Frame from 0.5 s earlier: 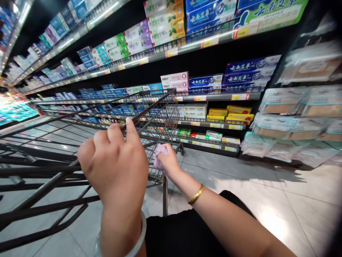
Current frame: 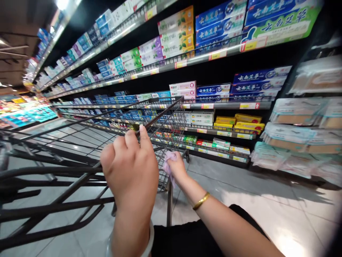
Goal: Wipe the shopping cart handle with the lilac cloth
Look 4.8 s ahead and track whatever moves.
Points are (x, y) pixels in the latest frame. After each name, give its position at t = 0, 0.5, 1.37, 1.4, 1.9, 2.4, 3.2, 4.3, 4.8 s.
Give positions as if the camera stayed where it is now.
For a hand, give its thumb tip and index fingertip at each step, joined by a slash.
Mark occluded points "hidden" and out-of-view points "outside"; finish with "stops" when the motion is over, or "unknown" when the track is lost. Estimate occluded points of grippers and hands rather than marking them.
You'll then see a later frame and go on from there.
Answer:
lilac cloth: (169, 161) (168, 160) (162, 139) (162, 140) (173, 145) (170, 148) (169, 158) (158, 164) (156, 162)
dark metal shopping cart: (99, 150) (92, 152) (97, 151) (97, 149) (100, 147) (102, 150) (101, 151) (85, 157) (101, 154)
left hand: (146, 147)/(146, 129) (144, 147)/(143, 129) (145, 147)/(145, 129) (145, 147)/(145, 129) (146, 147)/(144, 129) (146, 146)/(144, 132) (148, 146)/(147, 130) (143, 150)/(142, 132) (129, 180)/(141, 150)
right hand: (167, 158)/(168, 154) (167, 156)/(167, 152) (162, 147)/(163, 136) (162, 147)/(163, 136) (171, 152)/(171, 142) (170, 154)/(167, 143) (168, 163)/(166, 153) (153, 172)/(150, 161) (154, 173)/(150, 161)

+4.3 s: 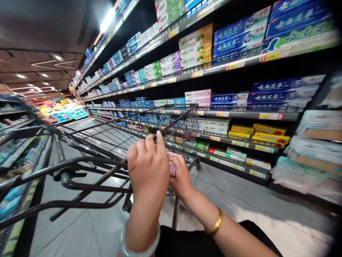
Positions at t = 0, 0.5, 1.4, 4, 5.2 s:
lilac cloth: (172, 165) (169, 162) (167, 164) (176, 165) (112, 170)
dark metal shopping cart: (120, 150) (135, 149) (134, 150) (128, 149) hidden
left hand: (161, 150)/(161, 134) (151, 172)/(162, 149) (164, 190)/(168, 175) (189, 192)/(196, 178) unknown
right hand: (166, 172)/(165, 160) (167, 173)/(165, 161) (169, 171)/(167, 161) (173, 171)/(171, 164) (97, 189)/(89, 172)

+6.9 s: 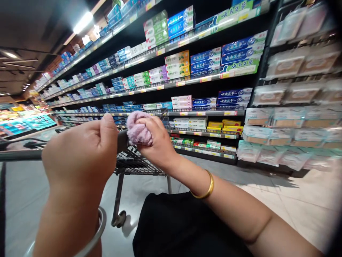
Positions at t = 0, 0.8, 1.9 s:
lilac cloth: (138, 129) (166, 125) hidden
dark metal shopping cart: (124, 148) (120, 145) (133, 131)
left hand: (108, 119)/(111, 140) (158, 110)/(144, 128) (170, 118)/(151, 129)
right hand: (139, 140)/(134, 126) (161, 130)/(158, 119) unknown

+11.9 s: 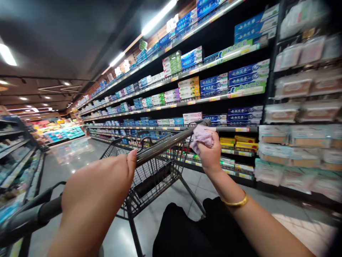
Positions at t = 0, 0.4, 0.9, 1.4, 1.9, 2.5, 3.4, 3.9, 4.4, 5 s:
lilac cloth: (202, 137) (170, 133) (165, 143) (163, 141) (164, 153) (173, 111) (155, 155) (129, 169) (129, 179) (137, 167)
dark metal shopping cart: (144, 171) (142, 173) (137, 183) (136, 182) (137, 186) (137, 179) (137, 183) (136, 195) stops
left hand: (132, 158)/(120, 175) (133, 155)/(126, 172) (132, 159)/(132, 170) (137, 156)/(136, 170) (139, 156)/(136, 167) (137, 155)/(135, 168) (137, 156)/(134, 169) (98, 181)/(90, 197) (97, 182)/(95, 198) (93, 180)/(91, 194)
right hand: (195, 143)/(195, 133) (170, 141)/(163, 141) (149, 140)/(159, 147) (149, 138)/(154, 137) (158, 153)/(151, 144) (174, 112)/(168, 107) (148, 145)/(155, 149) (126, 160)/(138, 158) (117, 167)/(131, 166) (123, 157)/(133, 161)

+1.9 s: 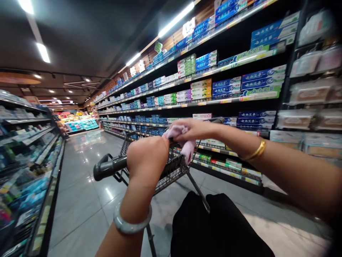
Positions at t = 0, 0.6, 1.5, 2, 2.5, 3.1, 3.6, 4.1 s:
lilac cloth: (181, 139) (189, 107) (173, 141) (154, 147) (155, 154) (160, 147) (174, 135) (177, 138)
dark metal shopping cart: (159, 161) (159, 156) (159, 159) (159, 166) (157, 164) (158, 165) (152, 170) (153, 169)
left hand: (163, 138)/(157, 148) (161, 137)/(156, 149) (161, 138)/(156, 150) (135, 151)/(126, 163) (136, 151)/(130, 164) (133, 149)/(127, 161) (135, 150)/(138, 156) (137, 147)/(138, 157)
right hand: (176, 138)/(170, 132) (190, 107)/(185, 104) (169, 131)/(173, 136) (154, 139)/(160, 141) (148, 142)/(155, 145) (151, 137)/(156, 143) (166, 130)/(172, 139) (175, 129)/(176, 133)

